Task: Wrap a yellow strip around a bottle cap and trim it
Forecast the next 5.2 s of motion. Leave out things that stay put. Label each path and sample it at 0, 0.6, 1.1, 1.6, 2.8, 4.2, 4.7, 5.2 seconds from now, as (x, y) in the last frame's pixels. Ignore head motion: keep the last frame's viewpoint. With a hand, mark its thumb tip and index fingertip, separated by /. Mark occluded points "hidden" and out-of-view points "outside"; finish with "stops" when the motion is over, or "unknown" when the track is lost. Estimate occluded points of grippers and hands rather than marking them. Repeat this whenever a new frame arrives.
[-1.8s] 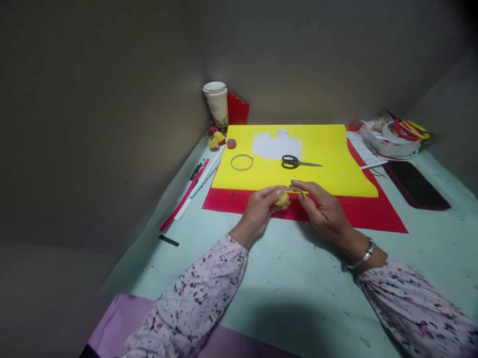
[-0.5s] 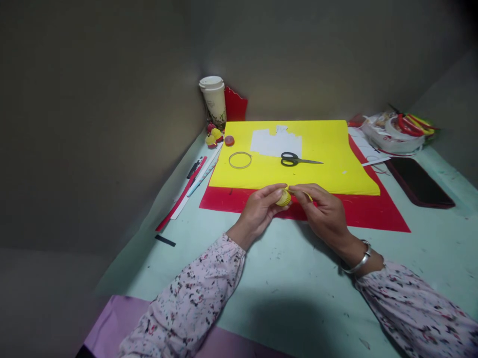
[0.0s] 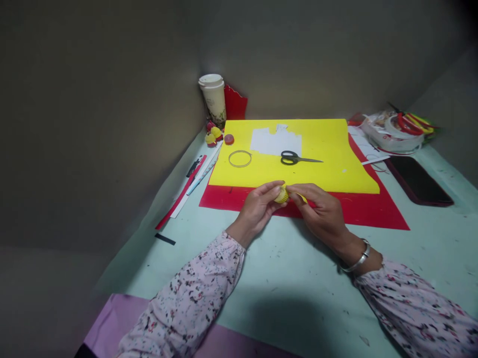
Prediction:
bottle cap wrapped with yellow strip: (282, 196) (279, 196) (278, 194) (282, 192) (284, 195) (284, 208) (284, 211) (284, 204)
left hand: (282, 189)/(283, 184) (281, 189)/(280, 183) (280, 187)/(279, 182) (280, 186)/(284, 183) (292, 201)/(293, 196) (284, 199)/(289, 199) (287, 203)/(290, 203) (284, 197)/(290, 197)
right hand: (293, 197)/(283, 191) (292, 200)/(280, 193) (281, 204)/(277, 190) (286, 201)/(286, 189) (291, 205)/(288, 193) (290, 216)/(285, 202) (292, 216)/(285, 204) (293, 209)/(287, 197)

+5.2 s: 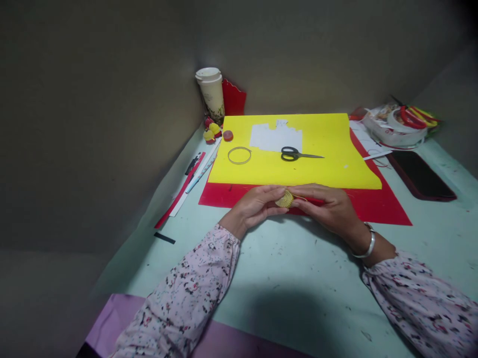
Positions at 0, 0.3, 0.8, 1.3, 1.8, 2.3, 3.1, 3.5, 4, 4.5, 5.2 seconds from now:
bottle cap wrapped with yellow strip: (285, 200) (284, 196) (287, 196) (285, 195) (284, 192) (281, 189) (285, 197) (286, 199) (288, 199) (289, 192) (289, 192)
left hand: (285, 192)/(291, 192) (285, 190)/(289, 189) (286, 189)/(291, 187) (285, 188)/(290, 186) (282, 185)/(287, 183) (281, 180)/(282, 180) (288, 186)/(287, 191) (291, 190)/(293, 194) (292, 195)/(294, 198) (293, 199)/(295, 189) (296, 204)/(296, 192)
right hand: (294, 204)/(288, 192) (295, 200)/(289, 191) (300, 195)/(293, 189) (297, 196)/(290, 191) (295, 194)/(287, 188) (289, 196)/(284, 183) (292, 202)/(286, 189) (291, 204)/(285, 191) (292, 204)/(286, 191) (296, 198)/(291, 187) (296, 197)/(292, 187)

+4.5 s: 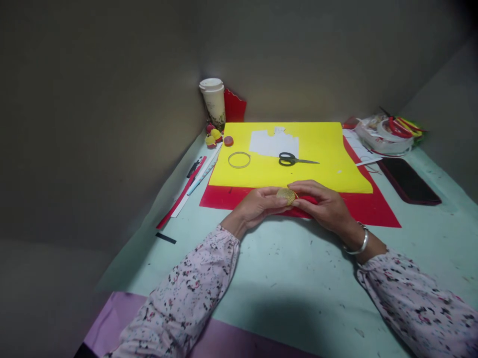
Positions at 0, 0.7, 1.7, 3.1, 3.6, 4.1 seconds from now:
bottle cap wrapped with yellow strip: (286, 196) (286, 195) (287, 196) (287, 200) (286, 202) (297, 208)
left hand: (290, 202)/(292, 192) (292, 207)/(293, 196) (283, 188)/(289, 193) (291, 198)/(293, 196) (291, 196)/(293, 196) (304, 202)/(305, 199)
right hand: (293, 201)/(288, 191) (293, 200)/(289, 190) (294, 201)/(289, 190) (291, 204)/(286, 194) (292, 207)/(285, 194) (306, 207)/(300, 200)

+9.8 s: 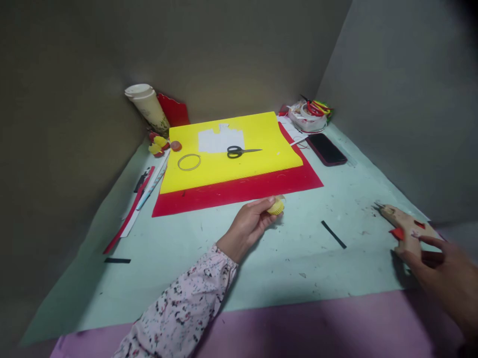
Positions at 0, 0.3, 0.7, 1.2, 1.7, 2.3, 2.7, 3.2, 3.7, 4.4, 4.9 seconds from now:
bottle cap wrapped with yellow strip: (276, 207) (275, 207) (266, 208) (271, 212) (274, 216) (275, 216) (274, 215) (268, 208) (234, 187) (231, 185) (230, 185)
left hand: (273, 200)/(280, 200) (272, 200)/(278, 200) (264, 201)/(269, 200) (272, 203)/(276, 205) (278, 207)/(281, 208) (279, 207)/(281, 209) (279, 207)/(280, 208) (270, 200)/(273, 200) (236, 179)/(239, 179) (231, 178)/(235, 177) (229, 180)/(234, 178)

